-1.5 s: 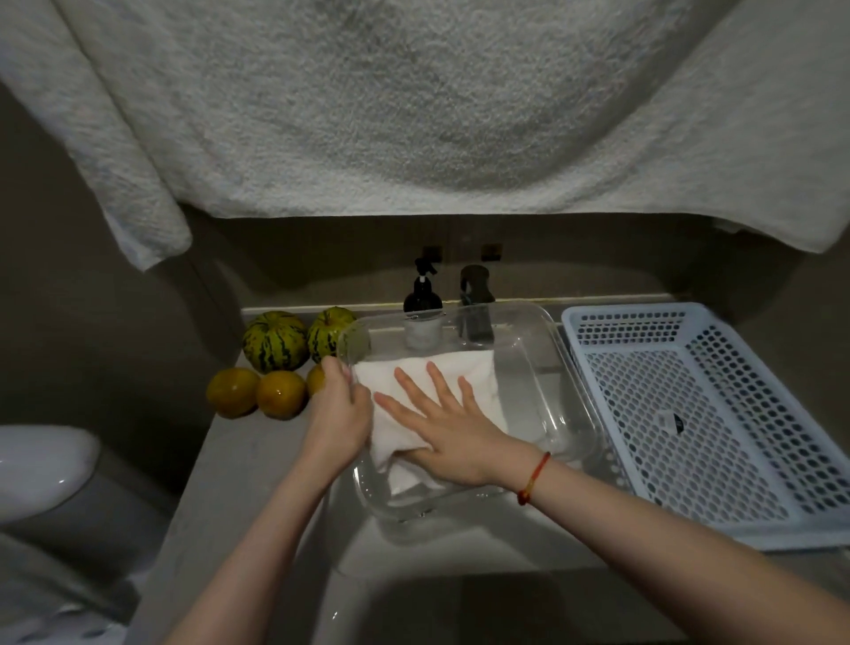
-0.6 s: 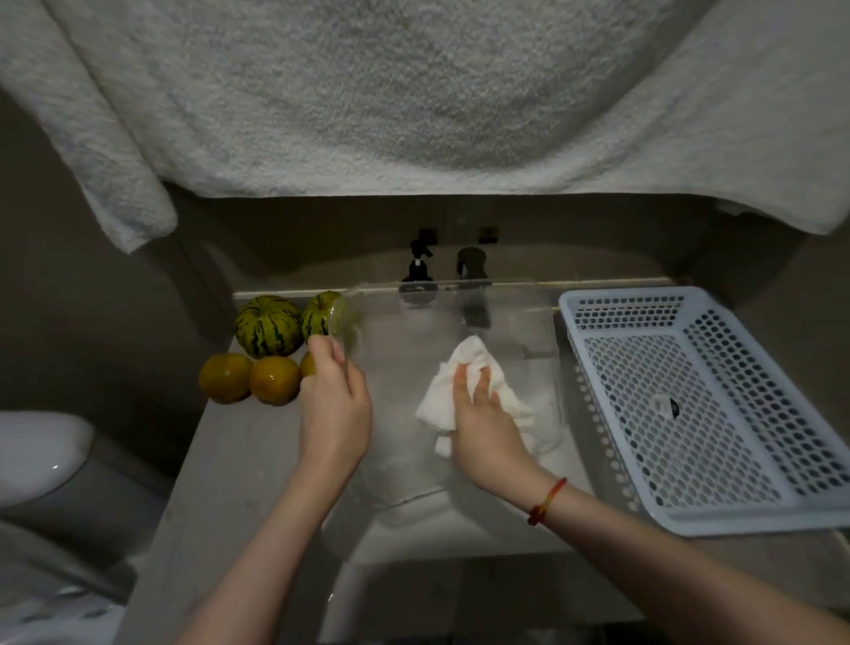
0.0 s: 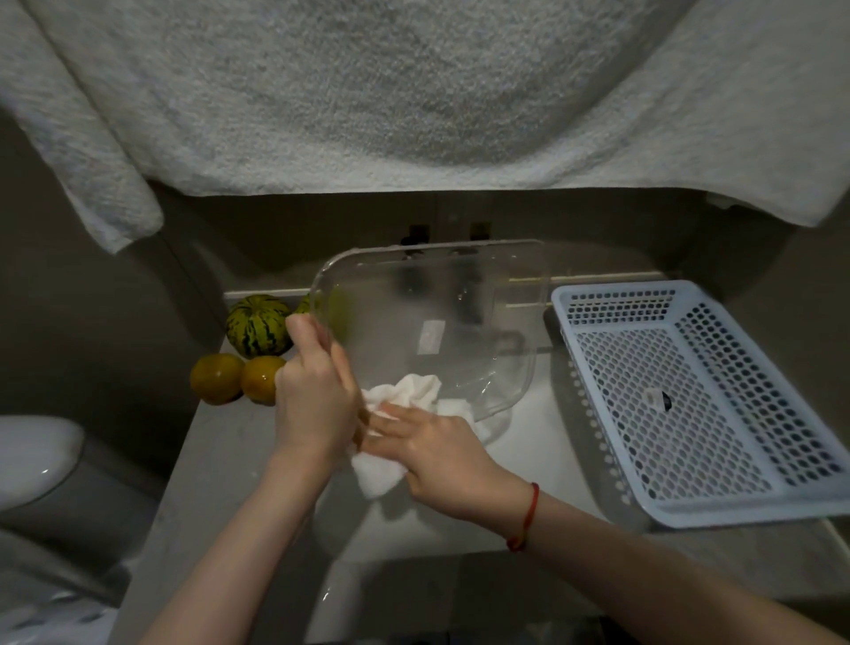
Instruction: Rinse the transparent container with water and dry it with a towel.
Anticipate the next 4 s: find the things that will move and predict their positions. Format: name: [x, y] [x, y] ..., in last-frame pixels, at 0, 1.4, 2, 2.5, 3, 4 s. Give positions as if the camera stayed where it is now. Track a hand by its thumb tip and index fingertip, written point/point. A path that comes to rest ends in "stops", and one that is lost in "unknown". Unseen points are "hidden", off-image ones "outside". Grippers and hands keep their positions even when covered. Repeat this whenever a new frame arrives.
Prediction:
transparent plastic container: [428, 343] [421, 322] [427, 269] [422, 228] [367, 220] [304, 319]
small white towel: [405, 426] [427, 416] [502, 240] [492, 175] [287, 257] [375, 335]
left hand: [329, 339]/[319, 330] [305, 331]/[305, 328] [305, 273]/[314, 280] [280, 196]/[305, 267] [233, 258]/[172, 187] [158, 313]/[199, 340]
right hand: [400, 452]/[341, 429] [438, 432]/[406, 422] [529, 243]/[473, 217] [501, 195]/[453, 158] [285, 315]/[225, 265] [366, 366]/[303, 374]

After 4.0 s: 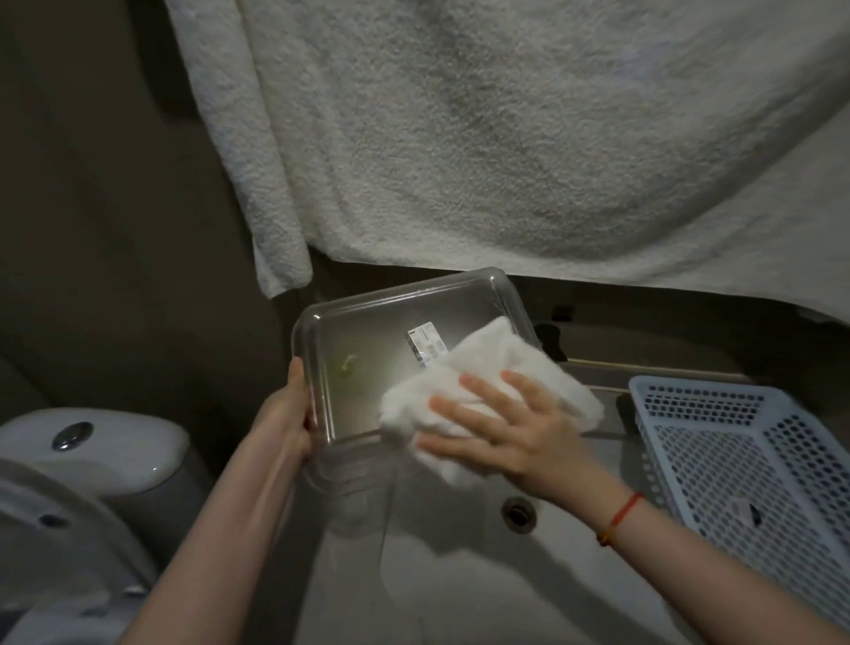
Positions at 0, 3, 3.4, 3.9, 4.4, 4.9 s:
transparent plastic container: [414, 372] [402, 306] [357, 323] [404, 380] [368, 427] [396, 367]
small white towel: [485, 396] [423, 426] [499, 397] [520, 381] [512, 440] [511, 388]
left hand: [307, 350]/[334, 377] [327, 389]/[363, 393] [222, 346]/[260, 382] [286, 370]/[277, 400] [370, 446]/[323, 437] [281, 435]/[244, 378]
right hand: [472, 422]/[423, 420] [428, 404]/[418, 391] [525, 336]/[498, 332] [530, 284]/[508, 319] [454, 385]/[467, 404] [506, 360]/[528, 363]

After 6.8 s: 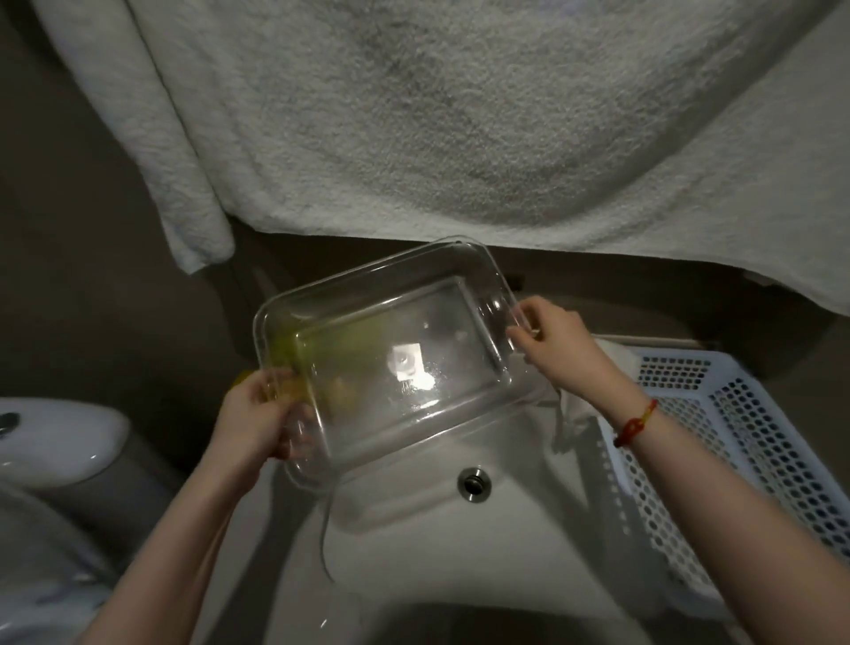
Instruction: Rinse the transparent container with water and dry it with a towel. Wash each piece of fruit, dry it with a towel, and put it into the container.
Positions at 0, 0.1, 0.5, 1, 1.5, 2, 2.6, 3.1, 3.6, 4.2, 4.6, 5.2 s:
transparent plastic container: [396, 362] [366, 370] [237, 504] [216, 529] [238, 531] [237, 501] stops
orange: [331, 400] [331, 400] [331, 400] [331, 400] [331, 400] [331, 400] [346, 391] [360, 379] [447, 411] [467, 408] [470, 411] [475, 407]
left hand: [295, 397]/[299, 371] [253, 400]/[261, 391] [122, 596]/[128, 634] [140, 633]/outside [175, 636]/outside [132, 491]/[120, 517] [350, 414]/[332, 370] [361, 398]/[347, 361] [460, 439]/[447, 388] [482, 435]/[467, 384] [484, 435]/[469, 386] [491, 431]/[475, 386]
right hand: [502, 323]/[504, 315] [476, 332]/[474, 330] [320, 399]/[324, 411] [285, 405]/[284, 406] [296, 410]/[291, 414] [316, 372]/[325, 363] [337, 393]/[355, 392] [345, 389]/[363, 371] [479, 377]/[483, 402] [502, 322]/[494, 336] [503, 314]/[496, 325] [504, 307]/[495, 321]

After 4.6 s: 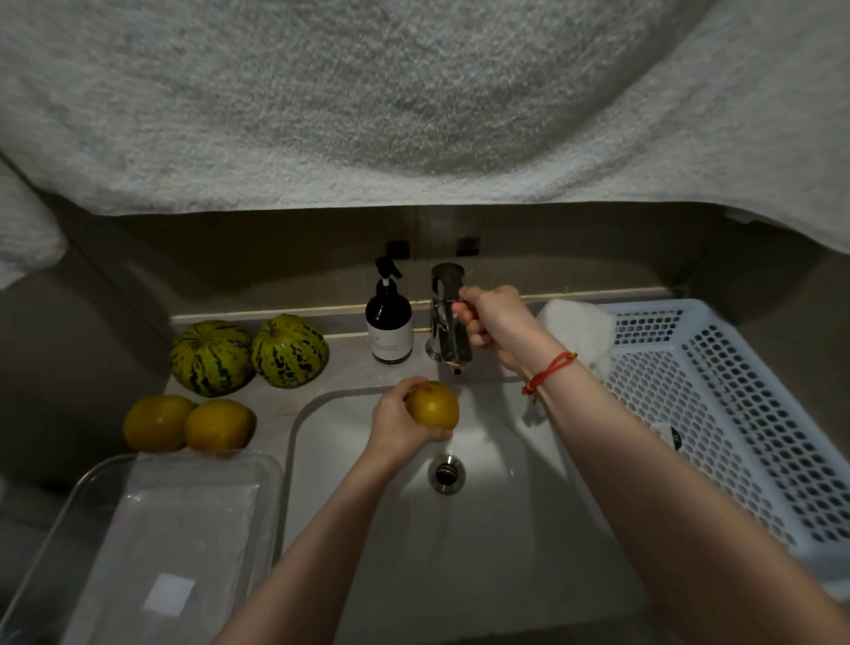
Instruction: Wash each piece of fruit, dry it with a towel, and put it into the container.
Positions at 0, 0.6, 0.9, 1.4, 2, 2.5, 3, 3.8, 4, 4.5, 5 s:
orange: [433, 408] [439, 402] [453, 399] [443, 400] [446, 404] [445, 404] [414, 401] [390, 316] [392, 315] [393, 312] [355, 340]
left hand: [453, 433]/[429, 377] [461, 427]/[436, 375] [468, 419]/[445, 368] [431, 379]/[454, 385] [440, 381]/[447, 377] [438, 384]/[439, 386] [400, 374]/[399, 389] [390, 298]/[380, 297] [391, 295]/[377, 291] [391, 292]/[383, 281] [352, 308]/[358, 289]
right hand: [461, 290]/[453, 308] [461, 281]/[451, 302] [503, 327]/[490, 347] [443, 387]/[448, 369] [500, 337]/[486, 346] [462, 299]/[469, 319] [462, 273]/[472, 297] [365, 266]/[381, 263] [363, 266]/[381, 259] [363, 265]/[387, 256] [347, 315]/[341, 287]

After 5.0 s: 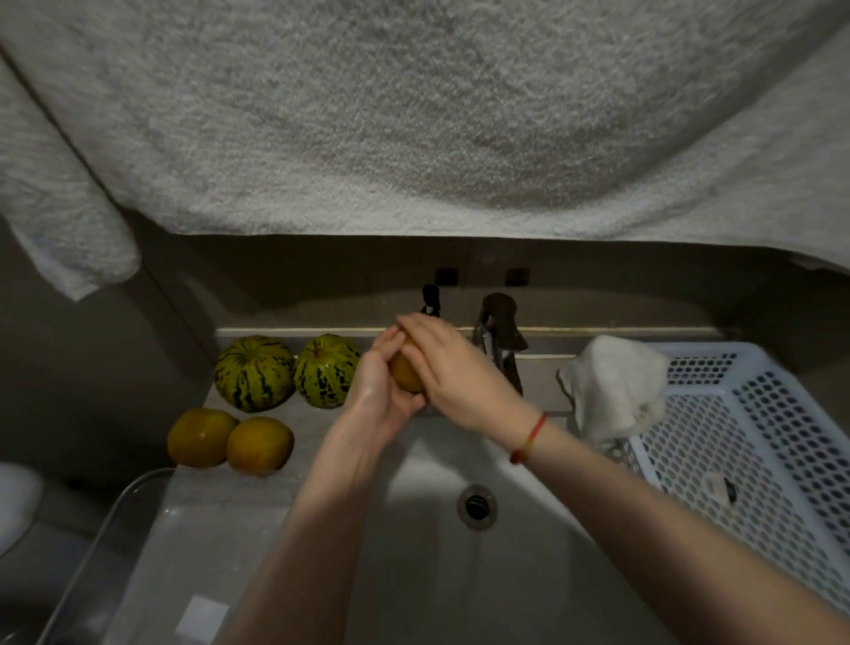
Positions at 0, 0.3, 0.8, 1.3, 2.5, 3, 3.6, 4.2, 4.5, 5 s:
orange: [410, 370] [423, 407] [467, 408] [472, 435] [481, 453] [481, 475] [473, 469] [488, 447] [493, 442] [502, 445]
left hand: [405, 335]/[410, 316] [417, 371]/[445, 373] [437, 390]/[452, 386] [449, 405]/[466, 399] [489, 429]/[494, 427] [470, 429]/[484, 441] [473, 428]/[458, 448] [488, 417]/[483, 433] [491, 413]/[490, 427] [499, 409]/[504, 421]
right hand: [403, 343]/[396, 314] [413, 367]/[403, 360] [473, 385]/[463, 372] [472, 405]/[461, 391] [502, 425]/[483, 421] [495, 447]/[470, 437] [558, 349]/[532, 387] [520, 321]/[513, 343] [521, 311]/[514, 333] [519, 408]/[511, 409]

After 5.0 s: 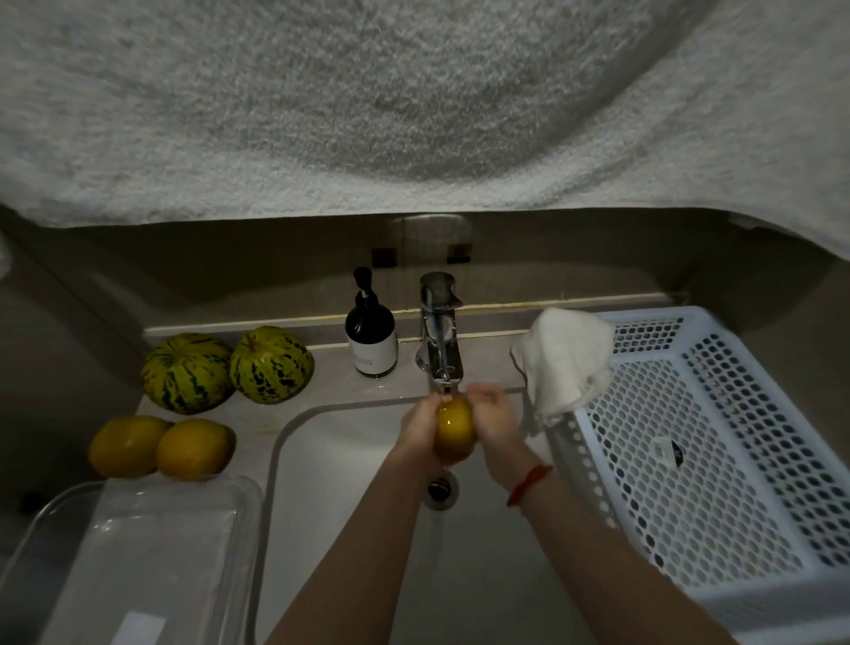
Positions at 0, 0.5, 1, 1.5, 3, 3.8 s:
orange: [453, 427] [434, 424] [454, 429] [441, 423] [432, 431] [430, 426]
left hand: [448, 391]/[455, 402] [437, 382]/[454, 396] [440, 399]/[455, 406] [444, 387]/[450, 398] [428, 387]/[457, 395] [433, 381]/[458, 395]
right hand: [467, 389]/[460, 390] [439, 387]/[429, 397] [454, 391]/[443, 405] [445, 400]/[435, 388] [431, 394]/[431, 398] [435, 394]/[430, 396]

